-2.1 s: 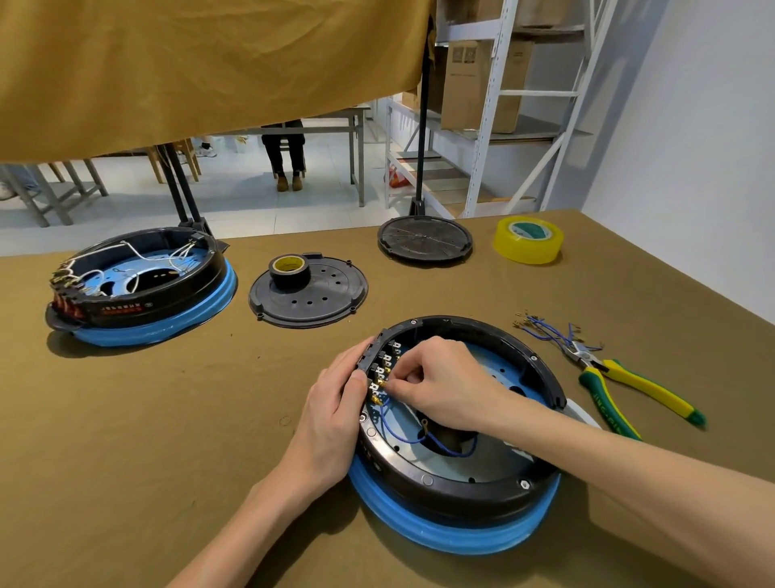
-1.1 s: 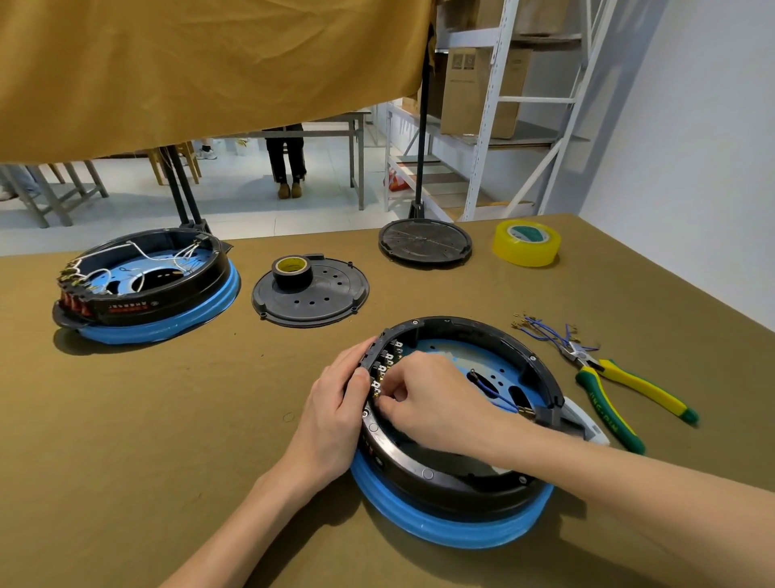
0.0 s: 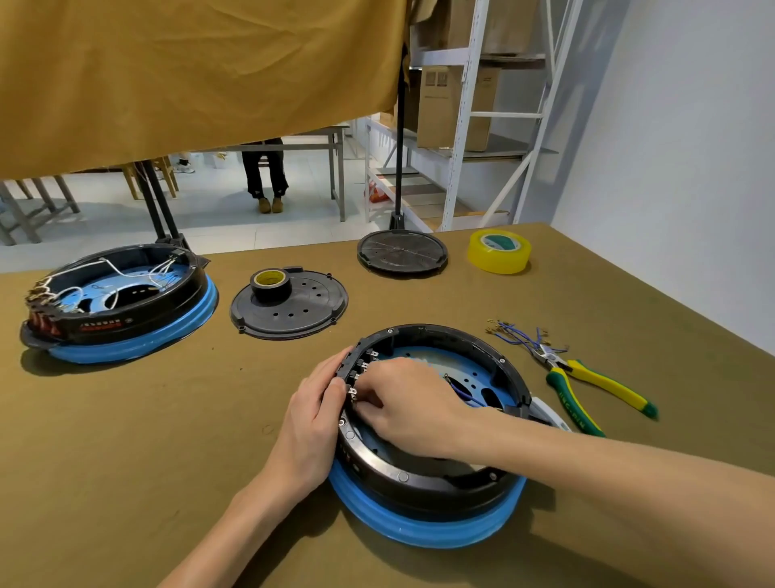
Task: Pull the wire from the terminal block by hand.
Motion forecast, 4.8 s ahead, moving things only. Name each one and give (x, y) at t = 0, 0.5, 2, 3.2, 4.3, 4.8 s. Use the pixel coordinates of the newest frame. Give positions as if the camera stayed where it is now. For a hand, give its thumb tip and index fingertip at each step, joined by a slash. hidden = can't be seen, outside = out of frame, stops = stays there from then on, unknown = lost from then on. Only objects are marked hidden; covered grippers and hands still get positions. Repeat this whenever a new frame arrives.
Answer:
round black and blue device casing: (432, 432) (431, 432) (431, 430) (429, 430) (417, 431) (411, 430)
long blue wire bunch: (465, 393) (464, 398) (465, 397) (437, 347) (355, 364) (352, 368)
left hand: (340, 376)/(359, 344) (339, 375)/(353, 341) (339, 373)/(352, 343) (341, 371)/(352, 343) (489, 409)/(481, 408) (487, 404)/(480, 404)
right hand: (357, 393)/(368, 408) (356, 399)/(366, 408) (360, 400)/(374, 417) (401, 261)/(395, 273) (460, 325)/(476, 356) (454, 323)/(456, 350)

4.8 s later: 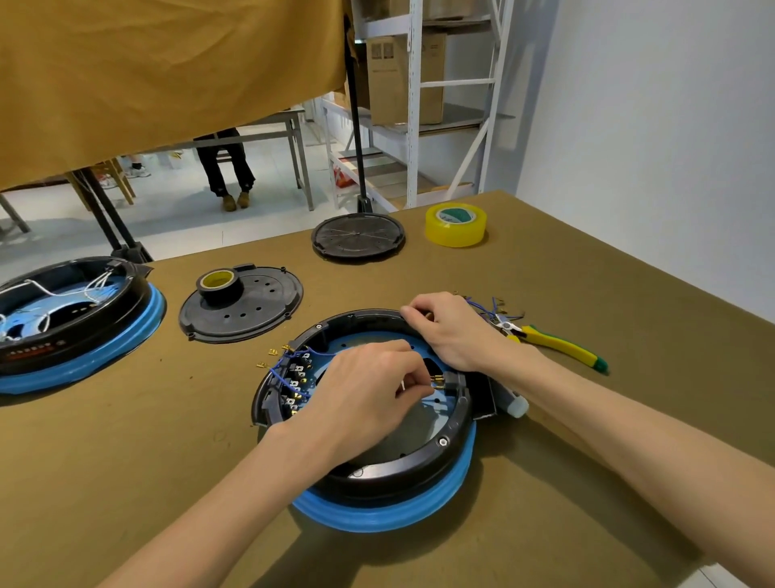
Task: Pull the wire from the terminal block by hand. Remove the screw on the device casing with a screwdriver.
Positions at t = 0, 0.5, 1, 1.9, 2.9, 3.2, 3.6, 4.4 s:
long blue wire bunch: (294, 363) (291, 368) (290, 366) (289, 368) (334, 323) (336, 324) (350, 326) (402, 290)
left hand: (434, 381)/(429, 382) (427, 382)/(421, 387) (413, 381)/(409, 386) (421, 379)/(414, 391) (312, 234)/(325, 240) (311, 258)/(318, 267) (343, 261)/(333, 270) (345, 290)/(349, 298)
right hand: (401, 304)/(408, 330) (392, 307)/(395, 331) (391, 307)/(392, 325) (392, 307)/(395, 328) (368, 295)/(366, 323) (405, 275)/(389, 308) (361, 342)/(354, 351) (409, 283)/(406, 286)

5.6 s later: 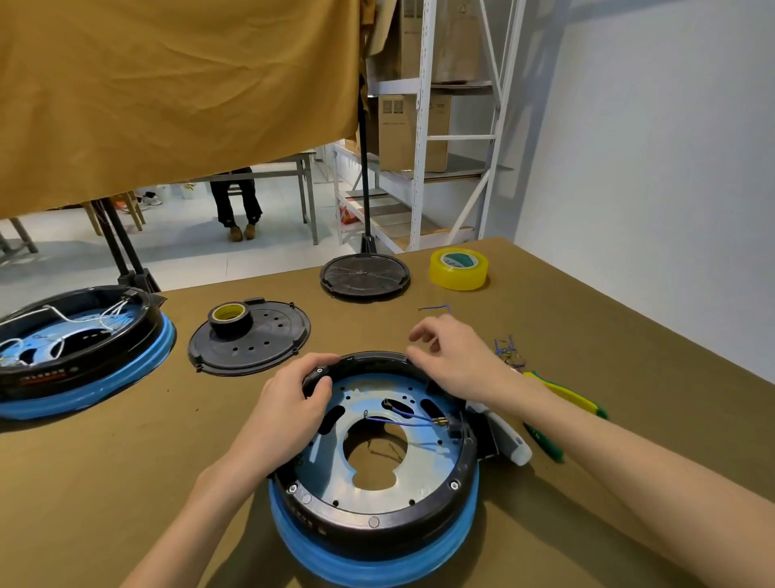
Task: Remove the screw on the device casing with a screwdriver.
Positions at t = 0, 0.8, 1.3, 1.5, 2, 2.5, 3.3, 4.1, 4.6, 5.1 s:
round black and blue device casing: (374, 466) (363, 480) stops
long blue wire bunch: (443, 313) (457, 324) stops
short blue wire: (409, 415) (410, 418) (406, 421) (407, 422) (404, 420) (377, 356) (485, 324) (491, 338) stops
left hand: (326, 373)/(341, 352) (431, 419)/(428, 416) (425, 415)/(421, 417) (423, 418)/(420, 423) (423, 417)/(422, 417) (383, 353)/(386, 355) (423, 426)/(428, 416) (427, 412)/(427, 413) stops
right hand: (408, 343)/(408, 340) (404, 343)/(408, 375) (406, 342)/(408, 376) (406, 344)/(413, 377) (406, 344)/(413, 375) (410, 331)/(398, 347) (490, 326)/(492, 334) (416, 349)/(404, 368) stops

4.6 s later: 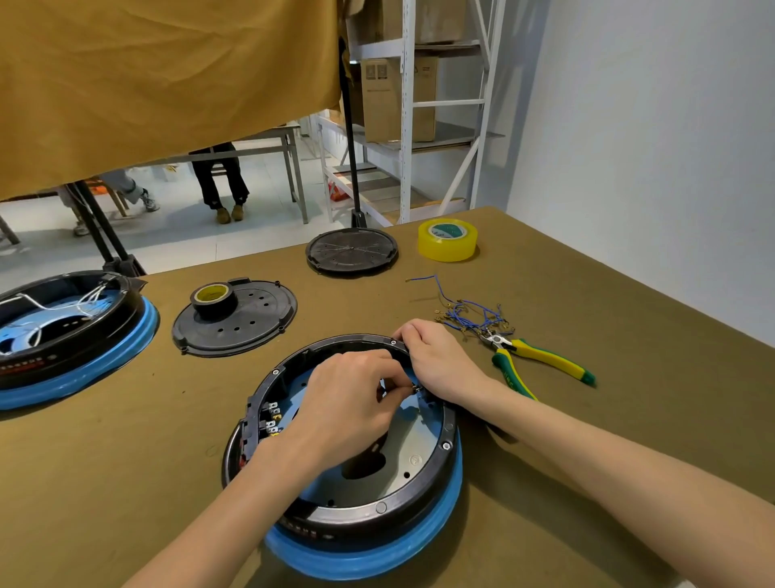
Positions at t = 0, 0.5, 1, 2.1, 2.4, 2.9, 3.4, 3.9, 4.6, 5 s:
short blue wire: (394, 389) (394, 387) (394, 387) (396, 387) (397, 387) (400, 390) (400, 391) (399, 391) (376, 346) (379, 355)
left hand: (409, 384)/(411, 386) (409, 384)/(411, 387) (411, 383)/(411, 384) (405, 385)/(405, 389) (404, 384)/(403, 390) (404, 387)/(405, 389) (402, 386)/(403, 390) (395, 391)/(395, 394) (367, 350)/(375, 356) (376, 357)/(381, 356)
right hand: (408, 322)/(392, 342) (407, 322)/(391, 343) (406, 322)/(392, 344) (407, 322)/(392, 345) (407, 322)/(392, 345) (407, 323)/(392, 344) (407, 323)/(392, 344) (408, 322)/(392, 343) (393, 327)/(384, 333) (384, 346)/(380, 349)

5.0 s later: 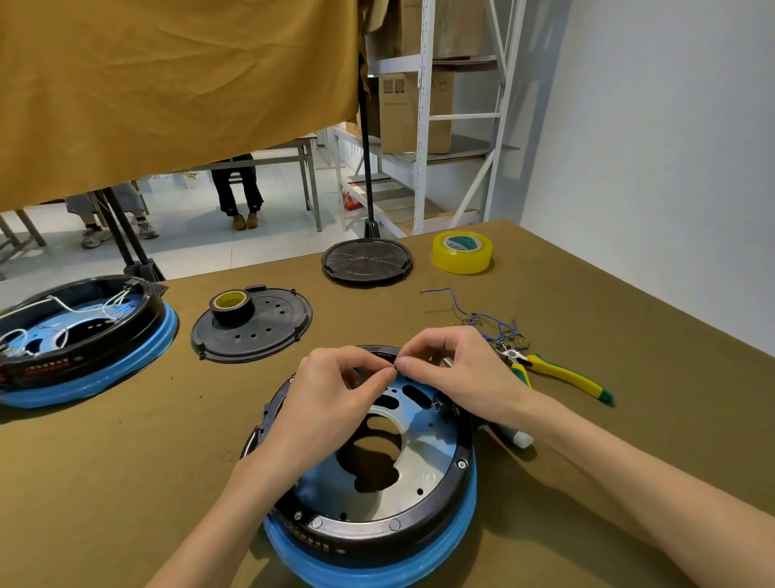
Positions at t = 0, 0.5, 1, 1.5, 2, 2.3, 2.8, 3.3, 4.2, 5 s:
short blue wire: (395, 367) (416, 352) (484, 327) (479, 328) (441, 341) stops
left hand: (392, 369)/(397, 368) (387, 366)/(393, 368) (464, 329)/(468, 325) (461, 324)/(468, 325) (412, 390)/(414, 396) (417, 397)/(421, 399) (426, 393)/(431, 395) (425, 399)/(427, 400) stops
right hand: (400, 358)/(396, 361) (428, 341)/(425, 345) (496, 314)/(490, 316) (474, 325)/(468, 330) (444, 343)/(430, 346) (437, 343)/(417, 346) (437, 343)/(421, 358) (437, 344)/(422, 362) (446, 360)/(469, 396) (441, 384)/(449, 402)

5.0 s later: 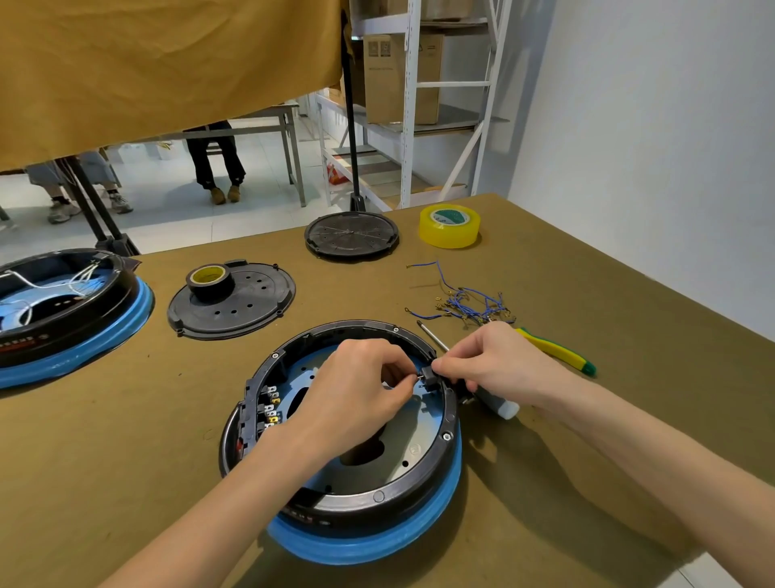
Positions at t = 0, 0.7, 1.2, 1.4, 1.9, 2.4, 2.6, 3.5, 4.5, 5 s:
round black and blue device casing: (348, 438) (350, 434) (361, 410) (363, 409) (366, 409) (364, 415) (361, 415) (359, 390) (358, 390) (359, 375)
gray and white screwdriver: (488, 394) (488, 394) (488, 394) (488, 394) (488, 394) (488, 394) (488, 394) (488, 394) (488, 394) (480, 372)
left hand: (413, 374)/(417, 373) (380, 360)/(387, 347) (279, 369)/(302, 332) (276, 370)/(297, 331) (257, 371)/(277, 346) (280, 404)/(305, 439) (295, 410)/(312, 430) (388, 430)/(389, 394) (416, 422)/(397, 377) (415, 396)/(414, 357)
right hand: (427, 358)/(435, 376) (428, 352)/(432, 371) (408, 335)/(409, 317) (464, 311)/(464, 315) (410, 346)/(416, 338) (342, 438)/(349, 412) (353, 473)/(366, 448) (390, 433)/(385, 404) (437, 393)/(423, 348) (470, 362)/(486, 367)

